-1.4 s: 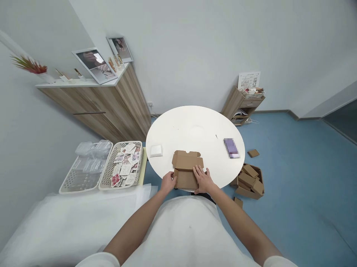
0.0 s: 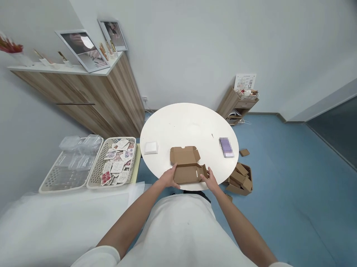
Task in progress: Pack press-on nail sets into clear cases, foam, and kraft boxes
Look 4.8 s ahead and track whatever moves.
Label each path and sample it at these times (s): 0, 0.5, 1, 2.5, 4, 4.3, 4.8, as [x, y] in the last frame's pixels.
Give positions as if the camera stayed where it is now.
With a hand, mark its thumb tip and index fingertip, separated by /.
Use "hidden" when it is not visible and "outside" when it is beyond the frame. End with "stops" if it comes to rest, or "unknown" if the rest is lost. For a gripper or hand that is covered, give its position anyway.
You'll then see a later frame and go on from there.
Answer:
brown kraft mailer box: [187, 169] [185, 169] [187, 169] [197, 153] stops
white foam-wrapped nail case: [151, 148] [151, 148] [151, 148] [151, 148] [151, 147] [153, 151] [174, 155]
left hand: [179, 189]/[178, 164] [180, 189]/[178, 164] [181, 189]/[179, 164] [192, 169]/[187, 158] [149, 154]/[146, 149] [149, 155]/[148, 153] [168, 159]/[167, 157]
right hand: [202, 175]/[210, 166] [198, 173]/[198, 172] [200, 177]/[199, 174] [206, 170]/[207, 158] [152, 148]/[156, 147] [156, 153]/[158, 152] [180, 159]/[179, 156]

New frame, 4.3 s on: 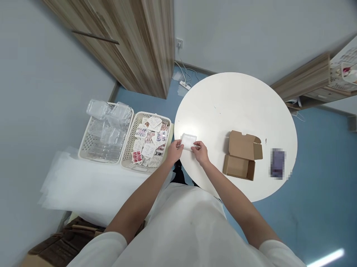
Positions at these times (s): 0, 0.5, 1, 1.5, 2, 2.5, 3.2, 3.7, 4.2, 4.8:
brown kraft mailer box: [241, 159] [241, 159] [241, 159] [241, 159] [242, 160] [242, 158] [245, 165] [243, 169] [240, 168] [235, 176]
white foam-wrapped nail case: [188, 141] [214, 158] [241, 165] [237, 164] [243, 168] [243, 168] [243, 168] hidden hidden hidden
left hand: [183, 145]/[182, 141] [207, 161]/[204, 156] [238, 175]/[235, 165] [236, 178]/[232, 166] [234, 163]/[230, 154] [233, 143]/[231, 145] [233, 156]/[234, 152] [239, 177]/[234, 168] [237, 181]/[230, 166] [223, 183]/[225, 170]
right hand: [192, 147]/[194, 145] [222, 167]/[221, 163] [244, 173]/[243, 168] [240, 174]/[237, 165] [260, 165]/[259, 159] [267, 150]/[256, 154] [277, 163]/[257, 157] [256, 184]/[254, 172] [249, 184]/[249, 172] [249, 190]/[251, 176]

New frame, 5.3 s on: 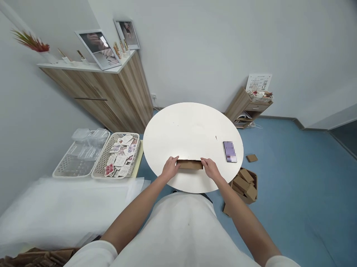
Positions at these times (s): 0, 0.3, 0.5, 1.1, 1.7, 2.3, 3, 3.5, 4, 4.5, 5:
brown kraft mailer box: [190, 164] [189, 163] [189, 163] [189, 165] [191, 164] [190, 165] [200, 171] [196, 175] [212, 178] [248, 188] [263, 185]
left hand: [179, 164]/[179, 157] [179, 164]/[179, 158] [178, 165]/[179, 158] [180, 167]/[180, 160] [179, 167]/[181, 161] [177, 165]/[176, 163] [188, 177]/[186, 169] [188, 172]/[182, 164] [225, 175]/[219, 164] [278, 184]/[271, 174] [262, 185]/[256, 179]
right hand: [203, 161]/[200, 159] [202, 159]/[199, 159] [202, 159]/[198, 160] [202, 160]/[200, 162] [203, 161]/[201, 162] [202, 165]/[199, 163] [207, 177]/[210, 171] [207, 172]/[208, 168] [242, 178]/[241, 172] [295, 193]/[298, 191] [269, 193]/[269, 188]

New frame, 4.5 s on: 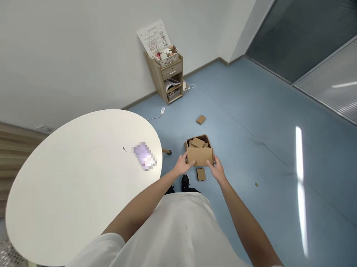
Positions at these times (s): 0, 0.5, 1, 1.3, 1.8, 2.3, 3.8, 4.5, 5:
brown kraft mailer box: [200, 156] [210, 144] stops
left hand: [194, 162]/[190, 152] [181, 175]/[179, 168] [119, 222]/[121, 210] outside outside outside outside outside outside/[28, 254]
right hand: [209, 159]/[214, 151] [195, 172]/[197, 163] [148, 193]/[149, 187] outside/[93, 258] outside outside outside outside [42, 247]/[38, 248]

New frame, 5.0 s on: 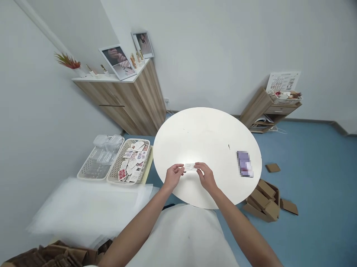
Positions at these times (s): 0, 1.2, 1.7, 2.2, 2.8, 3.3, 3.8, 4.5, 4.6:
card of pink press-on nails: [190, 167] [178, 162] [166, 162] [165, 162] [167, 160] [162, 157] stops
left hand: [184, 168]/[184, 166] [173, 164]/[174, 160] [164, 169]/[164, 159] [163, 168]/[163, 161] [164, 170]/[164, 161] [162, 172]/[164, 164] [160, 170]/[160, 161] [161, 175]/[160, 167] [162, 179]/[161, 171]
right hand: [199, 169]/[194, 168] [182, 171]/[185, 155] [169, 170]/[172, 156] [168, 169]/[170, 157] [171, 167]/[172, 157] [167, 172]/[168, 165] [164, 169]/[164, 162] [169, 184]/[166, 174] [171, 187]/[167, 178]

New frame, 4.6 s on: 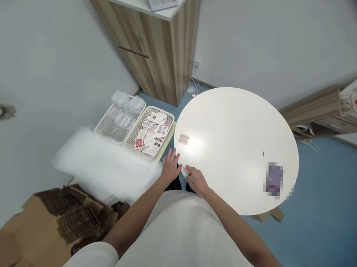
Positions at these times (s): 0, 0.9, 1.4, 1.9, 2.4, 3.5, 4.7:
clear plastic case: hidden hidden hidden [119, 122] [123, 124] [146, 191] [247, 191]
left hand: [181, 166]/[181, 156] [134, 212]/[132, 195] [115, 179]/[114, 165] [120, 127]/[111, 124] [123, 127]/[117, 124] [142, 189]/[145, 178] [247, 186]/[242, 183]
right hand: [189, 178]/[186, 167] [142, 193]/[141, 186] [131, 156]/[132, 151] [127, 128]/[126, 124] [127, 130]/[127, 128] [161, 203]/[164, 195] [244, 199]/[233, 195]

